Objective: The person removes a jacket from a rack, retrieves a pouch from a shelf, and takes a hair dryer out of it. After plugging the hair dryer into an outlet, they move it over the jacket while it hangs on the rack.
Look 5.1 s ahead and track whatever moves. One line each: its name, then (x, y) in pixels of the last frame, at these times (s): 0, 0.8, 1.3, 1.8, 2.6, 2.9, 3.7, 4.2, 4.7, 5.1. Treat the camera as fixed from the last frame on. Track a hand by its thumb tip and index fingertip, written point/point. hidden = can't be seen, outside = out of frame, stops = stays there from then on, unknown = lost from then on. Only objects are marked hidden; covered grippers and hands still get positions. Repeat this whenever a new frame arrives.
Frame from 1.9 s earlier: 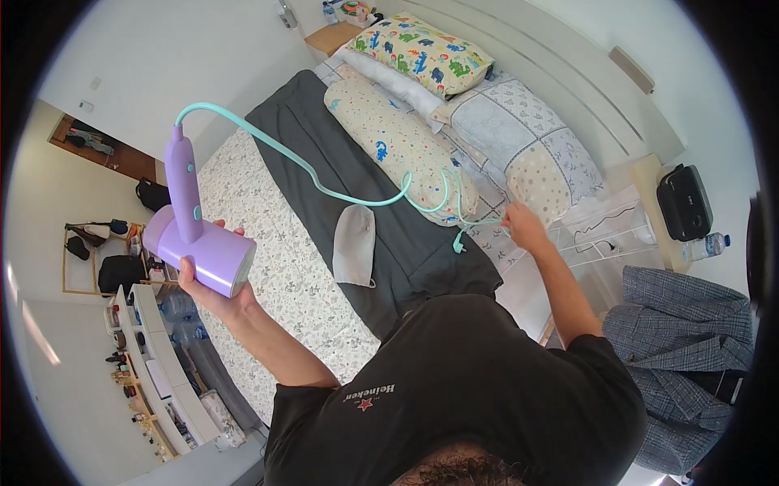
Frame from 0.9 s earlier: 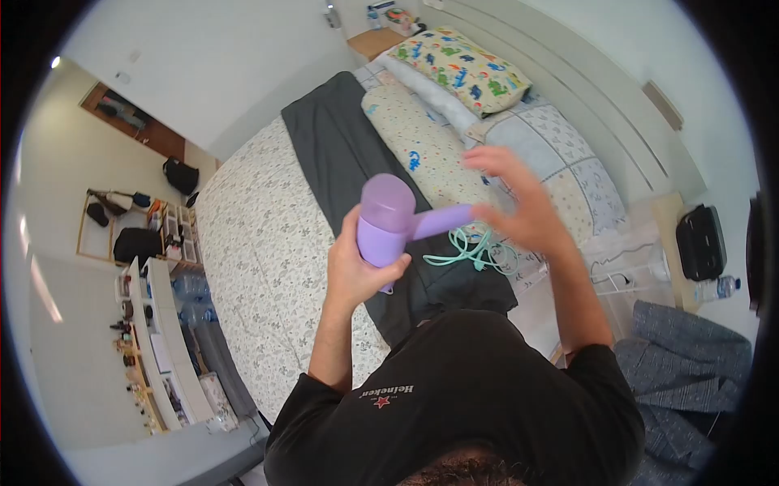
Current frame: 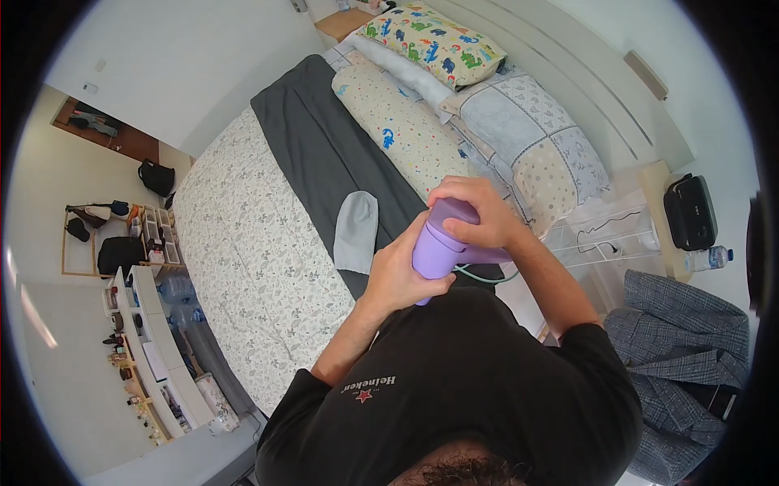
purple handheld steamer: (438, 253) (392, 255) (401, 293) (409, 289) (513, 268) (536, 284) (532, 299) (525, 296) stops
small purple water tank: (454, 220) (517, 222) (498, 198) stops
mint green power cord with plug: (480, 275) (480, 275) (480, 275) (500, 201) (584, 272) (574, 280) (561, 265) stops
left hand: (451, 278)/(435, 212) (401, 278)/(375, 230) (408, 312)/(390, 280) (417, 307)/(399, 274) (508, 287)/(508, 245) (537, 302)/(530, 265) (536, 311)/(522, 287) (531, 307)/(516, 285) stops
right hand: (448, 229)/(438, 204) (524, 209)/(515, 213) (506, 205)/(507, 203) (475, 228)/(470, 223) (605, 306)/(601, 309) (606, 294)/(604, 297) (627, 262)/(629, 261) stops

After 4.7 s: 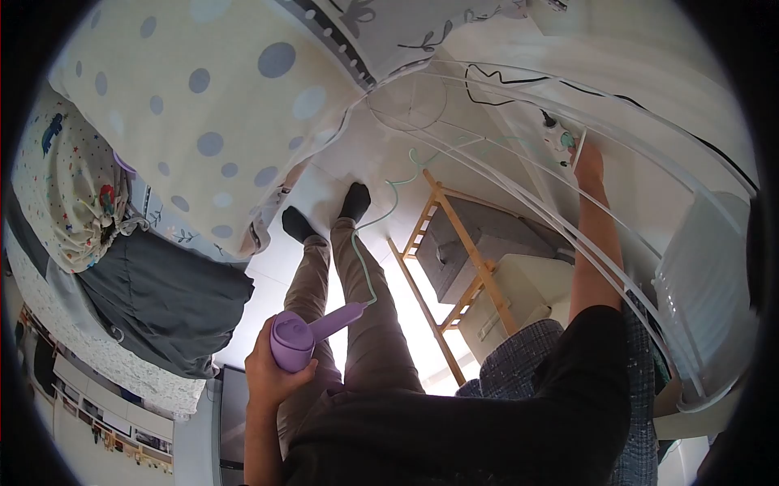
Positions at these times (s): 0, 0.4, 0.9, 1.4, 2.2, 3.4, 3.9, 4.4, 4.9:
purple handheld steamer: (298, 338) (301, 334) (316, 328) (300, 373) outside (135, 333) (117, 330) (124, 342) (131, 353)
small purple water tank: (123, 164) (123, 164) (123, 164) (123, 164) (123, 164) (142, 140) (27, 308) outside outside
mint green power cord with plug: (411, 166) (410, 162) (415, 159) (406, 176) (237, 433) (160, 264) (160, 264) (160, 264) hidden
left hand: (314, 364)/(272, 318) (317, 357)/(277, 311) (331, 353)/(291, 309) (317, 398)/(269, 359) outside (144, 349)/(130, 332) (130, 340)/(111, 334) outside outside
right hand: (574, 147)/(575, 147) (573, 147)/(574, 149) (567, 146)/(569, 147) (517, 199)/(539, 190) outside/(222, 485) (140, 131)/(174, 97) unknown

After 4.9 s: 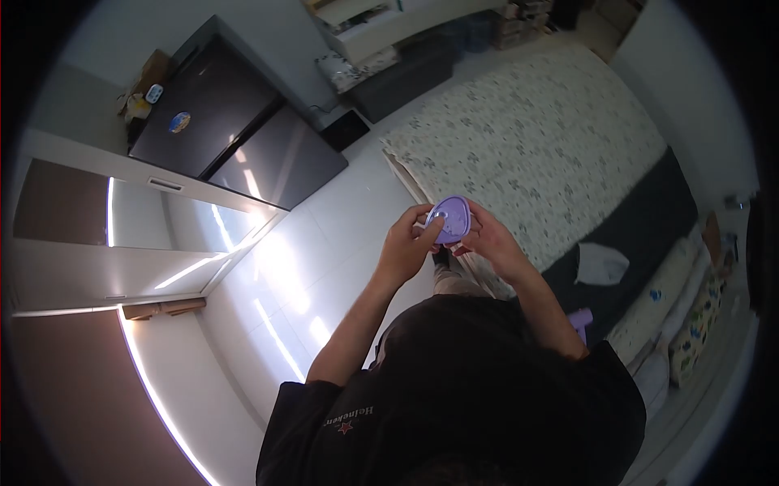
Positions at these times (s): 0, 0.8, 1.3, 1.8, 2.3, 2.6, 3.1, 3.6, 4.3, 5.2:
small purple water tank: (449, 221) (290, 75) (320, 10) outside outside outside outside outside (631, 1) (675, 40)
left hand: (439, 220)/(436, 211) (300, 76)/(301, 85) (330, 16)/(327, 19) outside outside outside outside outside (632, 3)/(630, 5) (677, 46)/(674, 45)
right hand: (464, 236)/(459, 202) (304, 85)/(294, 78) (335, 17)/(337, 11) outside outside outside outside outside (643, 13)/(645, 15) (677, 45)/(678, 47)

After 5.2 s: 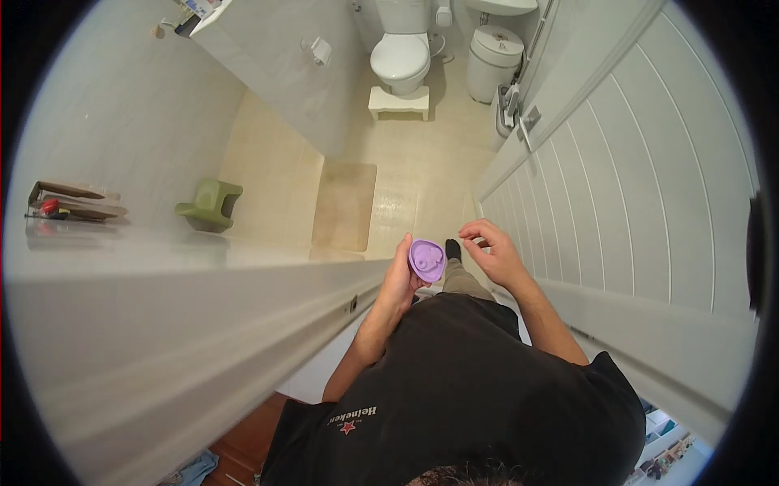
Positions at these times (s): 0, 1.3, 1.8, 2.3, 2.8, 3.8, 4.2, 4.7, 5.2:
small purple water tank: (426, 260) (361, 3) outside outside outside outside outside outside outside
left hand: (405, 235)/(433, 251) outside/(364, 2) outside outside outside outside outside outside outside
right hand: (468, 243)/(464, 235) (457, 20)/(458, 22) outside/(446, 1) outside/(440, 1) outside outside outside outside outside

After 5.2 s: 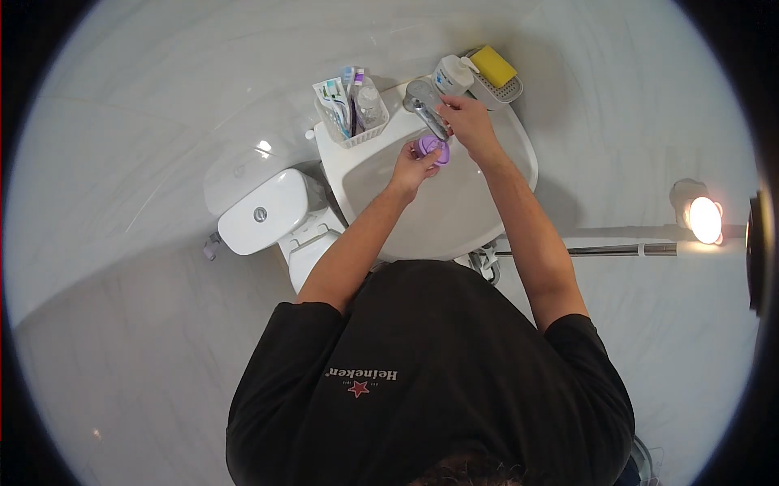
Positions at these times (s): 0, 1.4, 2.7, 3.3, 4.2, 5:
small purple water tank: (432, 149) (432, 150) (433, 149) (434, 165) (439, 178) (562, 165)
left hand: (437, 150)/(427, 143) (436, 149)/(429, 144) (435, 149)/(430, 144) (438, 164)/(430, 156) (441, 184)/(437, 154) (403, 149)/(406, 129)
right hand: (436, 107)/(439, 100) (437, 104)/(435, 99) (438, 107)/(437, 98) (457, 164)/(454, 148) (448, 178)/(448, 157) (547, 181)/(590, 162)

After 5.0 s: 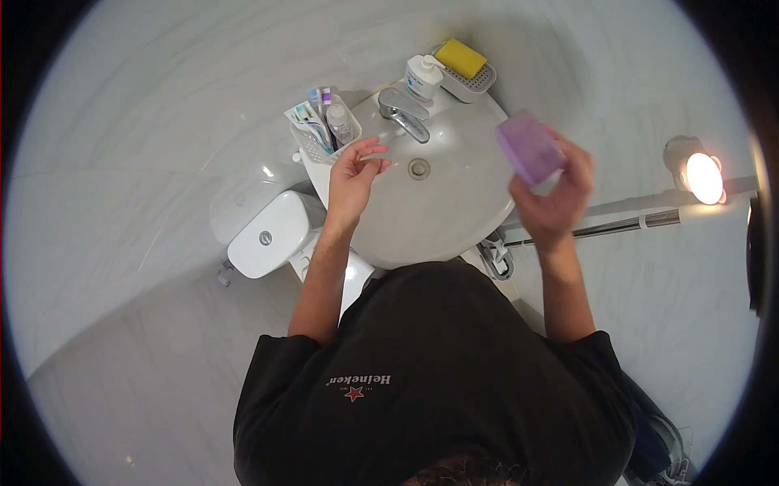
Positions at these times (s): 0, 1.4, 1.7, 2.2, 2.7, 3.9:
small purple water tank: (529, 148) (542, 383) (530, 455) (516, 464) (544, 479) (635, 432)
left hand: (378, 160)/(378, 139) (544, 392)/(562, 372) (527, 460)/(542, 449) (551, 444)/(543, 447) (565, 432)/(564, 430) (612, 381)/(608, 378)
right hand: (519, 167)/(555, 138) (542, 388)/(548, 370) (527, 458)/(531, 449) (515, 468)/(516, 463) (541, 485)/(546, 478) (638, 434)/(638, 427)

